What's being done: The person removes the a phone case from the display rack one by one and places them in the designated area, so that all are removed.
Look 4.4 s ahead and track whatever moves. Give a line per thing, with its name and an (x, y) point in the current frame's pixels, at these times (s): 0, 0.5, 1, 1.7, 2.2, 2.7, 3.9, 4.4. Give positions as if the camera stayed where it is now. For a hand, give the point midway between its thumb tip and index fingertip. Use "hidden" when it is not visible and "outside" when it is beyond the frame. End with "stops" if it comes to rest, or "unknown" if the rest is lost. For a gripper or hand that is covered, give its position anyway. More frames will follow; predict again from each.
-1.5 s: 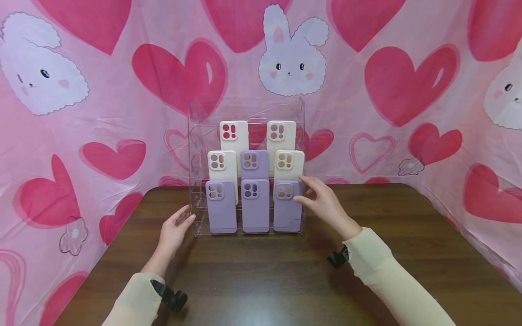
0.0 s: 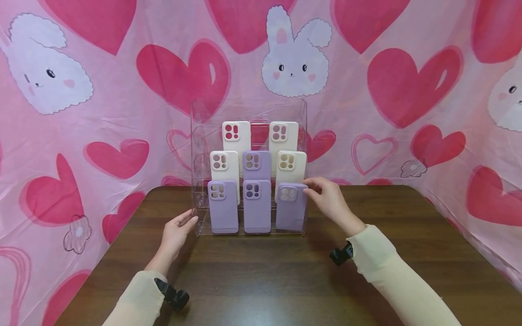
purple phone case: (291, 207) (291, 199) (285, 199) (269, 211) (254, 227) (239, 245) (219, 282) (217, 287)
right hand: (303, 188) (305, 181) (297, 183) (280, 194) (266, 204) (252, 217) (231, 251) (230, 255)

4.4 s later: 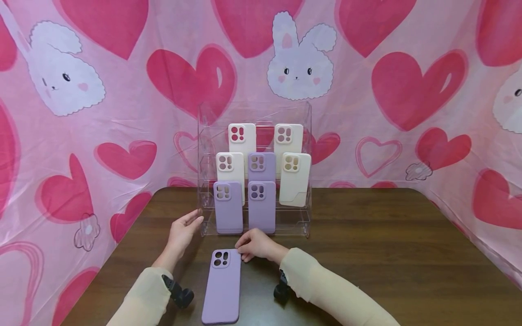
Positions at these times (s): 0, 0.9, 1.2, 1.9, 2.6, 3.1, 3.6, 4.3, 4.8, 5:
right hand: (234, 255) (234, 252) (235, 244) (253, 206) (271, 185) (274, 186) (272, 188) (273, 190) (277, 187) (277, 184)

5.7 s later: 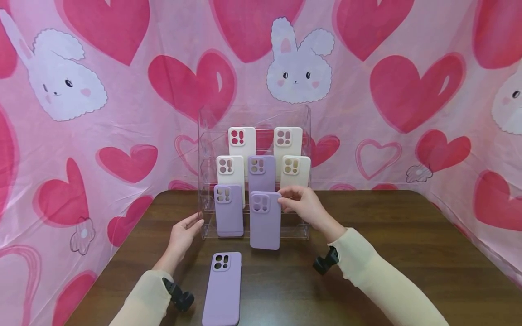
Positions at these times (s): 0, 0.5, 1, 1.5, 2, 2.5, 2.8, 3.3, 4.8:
purple phone case: (265, 220) (265, 241) (263, 261) (263, 277) (262, 283) (263, 285) stops
right hand: (278, 199) (278, 214) (275, 231) (272, 246) (269, 252) (267, 258) (268, 260) (268, 260) (250, 197)

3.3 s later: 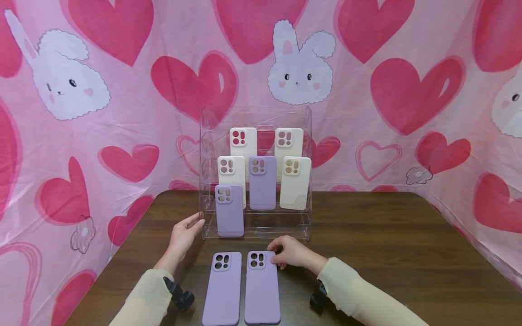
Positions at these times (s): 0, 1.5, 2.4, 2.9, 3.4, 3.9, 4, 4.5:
right hand: (268, 260) (251, 197) (234, 191) (233, 193) (234, 196) (237, 196) (238, 195) (248, 194)

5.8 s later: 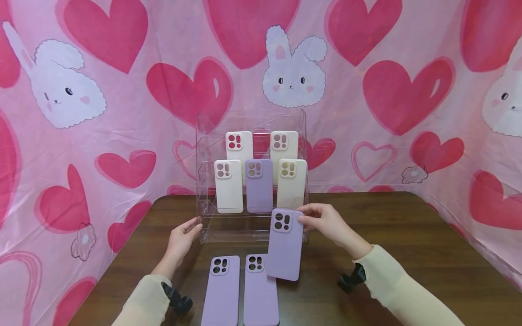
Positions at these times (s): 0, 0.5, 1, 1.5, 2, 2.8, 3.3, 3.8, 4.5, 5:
purple phone case: (285, 244) (294, 271) (298, 284) (300, 288) stops
right hand: (297, 218) (302, 240) (304, 252) (302, 257) (302, 258) (303, 251) (307, 231) (309, 196) (309, 162) (307, 162)

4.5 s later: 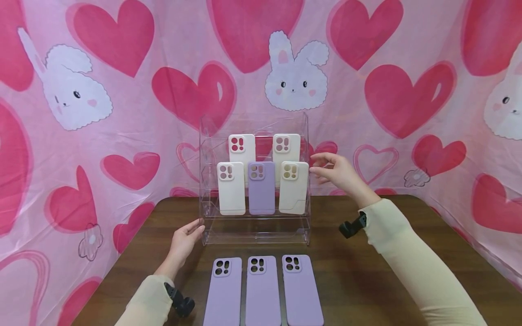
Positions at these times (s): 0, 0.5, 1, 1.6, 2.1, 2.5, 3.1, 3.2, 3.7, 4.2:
cream phone case: (294, 187) (294, 187) (294, 188) (294, 189) (294, 188) (296, 181) (296, 173) (296, 174) (305, 189) (311, 212)
right hand: (311, 164) (309, 164) (305, 166) (305, 168) (307, 167) (311, 161) (314, 153) (315, 153) (324, 165) (328, 185)

